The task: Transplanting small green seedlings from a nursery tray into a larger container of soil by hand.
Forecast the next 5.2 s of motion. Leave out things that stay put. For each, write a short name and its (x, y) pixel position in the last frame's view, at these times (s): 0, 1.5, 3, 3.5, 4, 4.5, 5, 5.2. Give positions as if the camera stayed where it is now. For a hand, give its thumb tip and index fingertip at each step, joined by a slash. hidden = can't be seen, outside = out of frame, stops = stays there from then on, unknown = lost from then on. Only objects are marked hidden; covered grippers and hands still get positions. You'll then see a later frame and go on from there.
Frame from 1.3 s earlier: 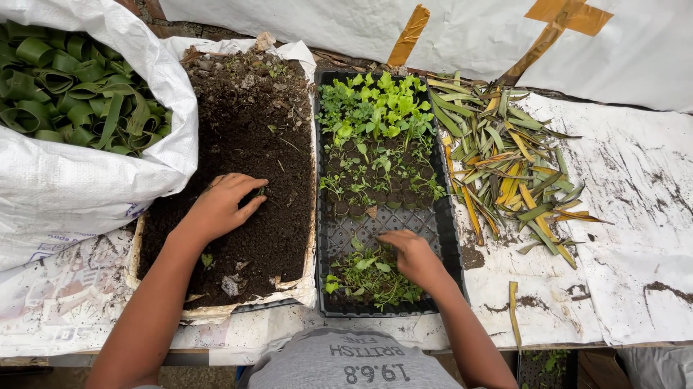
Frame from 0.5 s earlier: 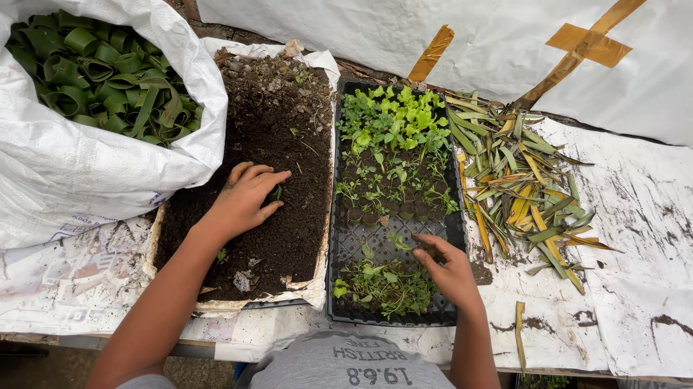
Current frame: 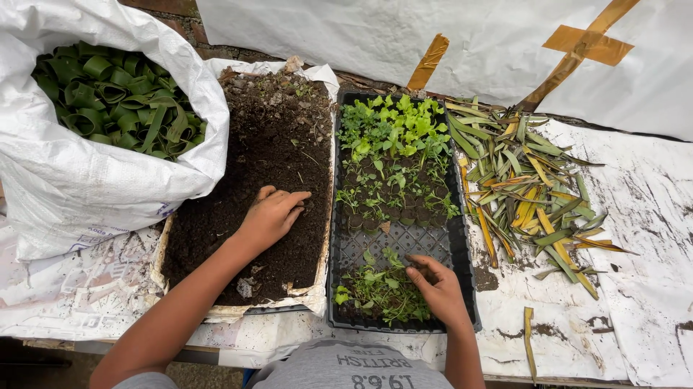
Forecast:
small green seedling: (392, 259) hidden (278, 180) (281, 189) (284, 195) stops
left hand: (300, 211)/(308, 196) (307, 218)/(295, 177) (288, 184)/(290, 171) (288, 191)/(290, 180) (290, 198)/(295, 186) (295, 205)/(298, 186) (290, 198)/(293, 179) (289, 198)/(290, 175)
right hand: (408, 272)/(407, 257) (405, 279)/(420, 245) (320, 244)/(313, 213) (306, 257)/(304, 247) (363, 277)/(359, 268) (389, 279)/(388, 269) (341, 269)/(321, 264) (304, 269)/(296, 252)

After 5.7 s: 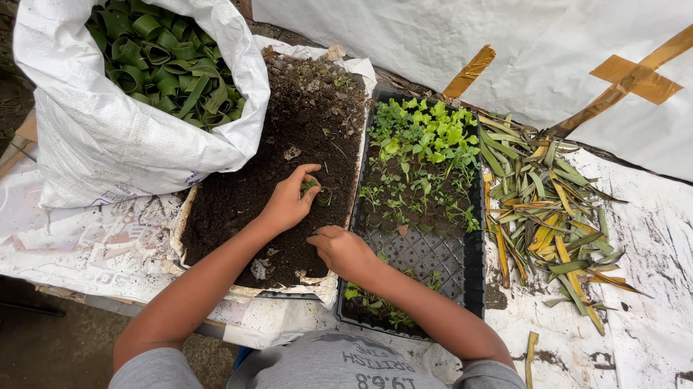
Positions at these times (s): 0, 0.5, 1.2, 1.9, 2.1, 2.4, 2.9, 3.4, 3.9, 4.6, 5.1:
left hand: (312, 187)/(316, 167) (310, 185)/(314, 167) (311, 187)/(314, 169) (316, 190)/(320, 174) (318, 194)/(321, 176) (321, 193)/(322, 176) (323, 188)/(322, 176) (322, 188)/(319, 177) (314, 181)/(315, 177) (311, 179)/(315, 177) (298, 163)/(290, 200)
right hand: (317, 245)/(310, 239) (330, 189)/(324, 179) (332, 201)/(321, 182) (307, 243)/(305, 236) (320, 217)/(317, 208) (332, 193)/(330, 169) (312, 259)/(314, 228) (319, 252)/(314, 237) (328, 205)/(324, 191) (322, 207)/(324, 173) (326, 206)/(335, 171)

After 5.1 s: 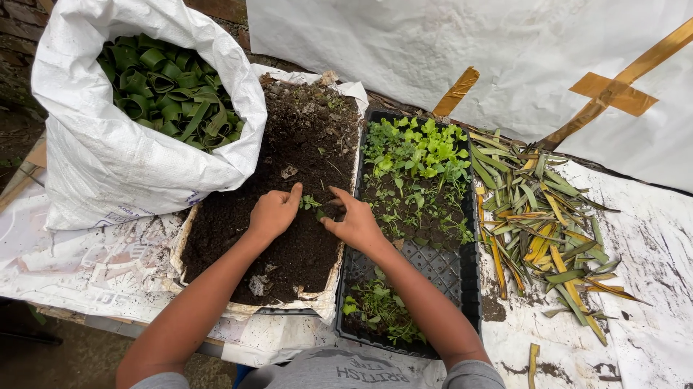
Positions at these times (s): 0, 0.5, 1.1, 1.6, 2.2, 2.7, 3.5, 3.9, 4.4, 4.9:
rolled green leaf pot: (329, 212) (327, 213) (312, 204) (313, 200) (321, 215) (322, 215) (320, 198) (321, 206) (325, 211) (324, 212)
small green seedling: (310, 203) (303, 198) (290, 192) (295, 193) (311, 193) (312, 191) (306, 212) (314, 230) (319, 233) (324, 234)
left hand: (295, 180)/(288, 215) (327, 203)/(326, 212) (314, 196)/(316, 191) (318, 203)/(314, 187) (326, 210)/(330, 207) (320, 198)/(332, 203) (318, 207)/(314, 180) (314, 212)/(300, 177) (319, 219)/(319, 193) (319, 216)/(317, 187)
right hand: (323, 221)/(332, 187) (321, 219)/(329, 185) (305, 271)/(308, 246) (312, 259)/(311, 253) (332, 214)/(327, 201) (335, 200)/(327, 188) (300, 272)/(295, 259) (328, 240)/(327, 236) (342, 194)/(338, 183) (339, 205)/(329, 184)

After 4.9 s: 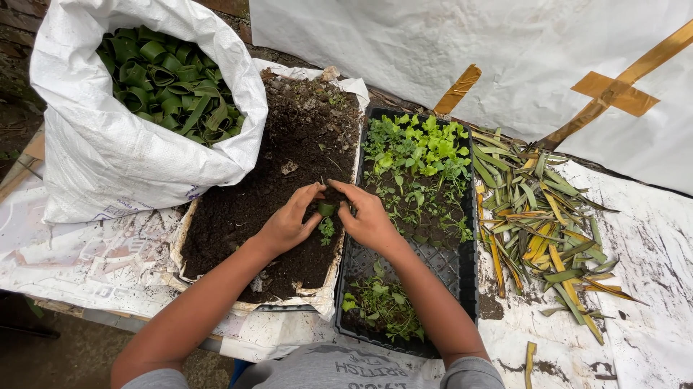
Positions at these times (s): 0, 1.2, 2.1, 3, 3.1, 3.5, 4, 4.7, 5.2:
rolled green leaf pot: (326, 207) (327, 209) (307, 187) (312, 198) (319, 201) (323, 204) (324, 211) (327, 208) (334, 211)
small green seedling: (326, 229) (335, 228) (289, 183) (293, 185) (297, 186) (305, 187) (302, 193) (303, 194) (312, 195)
left hand: (321, 212)/(319, 182) (323, 216)/(324, 181) (312, 189)/(307, 182) (317, 193)/(316, 187) (319, 193)/(321, 192) (318, 198)/(323, 200) (325, 211)/(328, 201) (325, 208)/(325, 198) (329, 210)/(322, 191)
right hand: (342, 201)/(331, 179) (340, 207)/(343, 162) (296, 250)/(288, 233) (317, 216)/(312, 208) (328, 203)/(323, 194) (335, 197)/(322, 184) (340, 208)/(329, 184) (334, 220)/(324, 190) (334, 220)/(333, 196)

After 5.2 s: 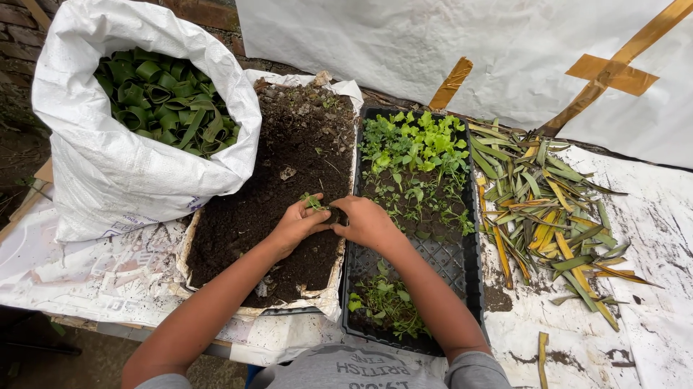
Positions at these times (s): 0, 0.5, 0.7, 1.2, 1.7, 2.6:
rolled green leaf pot: (335, 216) (331, 214) (330, 216) (355, 231) (443, 257) (411, 244)
small green seedling: (312, 201) (311, 201) (307, 200) (340, 212) (441, 234) (399, 224)
left hand: (329, 215)/(322, 197) (327, 209)/(316, 193) (326, 211)/(316, 197) (344, 230)/(337, 209) (341, 234)/(346, 229) (338, 234)/(343, 230)
right hand: (335, 225)/(333, 201) (321, 219)/(328, 199) (320, 222)/(326, 201) (342, 238)/(356, 219) (438, 255)/(454, 248) (404, 247)/(419, 235)

